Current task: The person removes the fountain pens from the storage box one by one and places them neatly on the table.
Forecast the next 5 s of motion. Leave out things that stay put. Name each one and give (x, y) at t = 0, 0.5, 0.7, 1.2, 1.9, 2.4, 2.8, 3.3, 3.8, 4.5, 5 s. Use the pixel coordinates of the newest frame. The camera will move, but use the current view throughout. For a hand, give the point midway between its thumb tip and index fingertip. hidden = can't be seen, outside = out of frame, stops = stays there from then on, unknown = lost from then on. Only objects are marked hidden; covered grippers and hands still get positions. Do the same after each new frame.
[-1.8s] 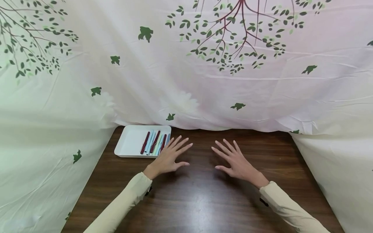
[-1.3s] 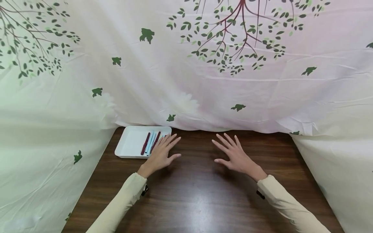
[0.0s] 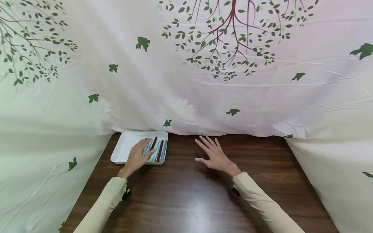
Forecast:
white plastic tray: (139, 148) (139, 148) (139, 148) (139, 148) (139, 148) (141, 147) (141, 148) (144, 148) (149, 150) (153, 151) (155, 151)
left hand: (154, 146) (140, 145) (137, 146) (131, 145) (120, 143) (116, 147) (116, 150) (120, 150) (125, 151) unknown
right hand: (199, 150) (197, 149) (194, 148) (189, 150) (182, 153) (180, 154) (178, 155) (178, 154) (179, 153) (177, 155) (172, 157)

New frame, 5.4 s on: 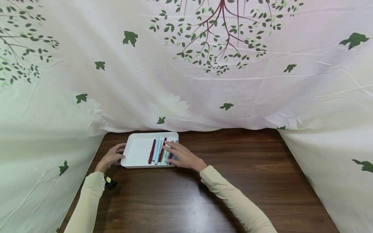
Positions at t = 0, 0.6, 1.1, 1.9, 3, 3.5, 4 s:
dark red fountain pen: (171, 155) (171, 155) (171, 155) (170, 151) (174, 147) (180, 144) (185, 145)
right hand: (166, 155) (171, 153) (173, 156) (170, 152) (176, 142) (182, 140) (188, 140)

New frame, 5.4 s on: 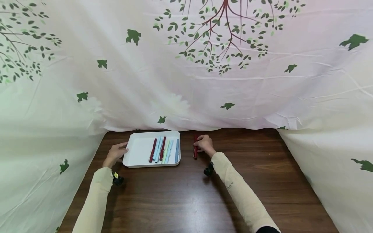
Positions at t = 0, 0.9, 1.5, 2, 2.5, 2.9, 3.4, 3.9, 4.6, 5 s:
right hand: (198, 143) (198, 143) (201, 137) (197, 136) (187, 137) (178, 141) (174, 143) (169, 150) (171, 152) (172, 148)

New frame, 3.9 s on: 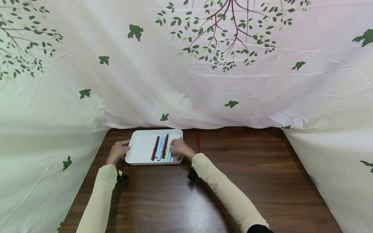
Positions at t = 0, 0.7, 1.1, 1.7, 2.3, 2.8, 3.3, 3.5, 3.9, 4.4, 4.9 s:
light blue fountain pen: (171, 151) (171, 151) (172, 148) (171, 146) (174, 142) (180, 140) (188, 139) (192, 138) (199, 140) (205, 142) (205, 144)
right hand: (172, 148) (173, 151) (174, 146) (173, 144) (175, 141) (181, 139) (191, 136) (195, 136) (202, 138) (208, 140) (208, 142)

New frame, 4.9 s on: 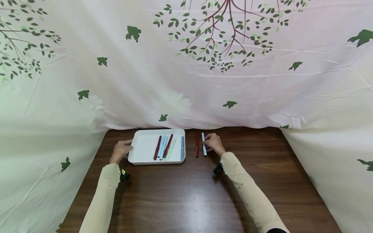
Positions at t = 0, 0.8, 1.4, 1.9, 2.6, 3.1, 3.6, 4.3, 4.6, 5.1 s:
right hand: (207, 142) (208, 142) (204, 138) (192, 136) (180, 139) (179, 145) (178, 147) (180, 146) (180, 141) (186, 138)

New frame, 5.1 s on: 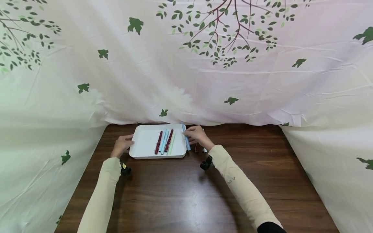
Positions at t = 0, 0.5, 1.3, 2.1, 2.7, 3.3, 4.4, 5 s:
gray-blue fountain pen: (186, 137) (192, 135) (207, 137) (212, 140) stops
right hand: (186, 134) (193, 131) (210, 132) (214, 136) (214, 138) (215, 136) (192, 128) (182, 132)

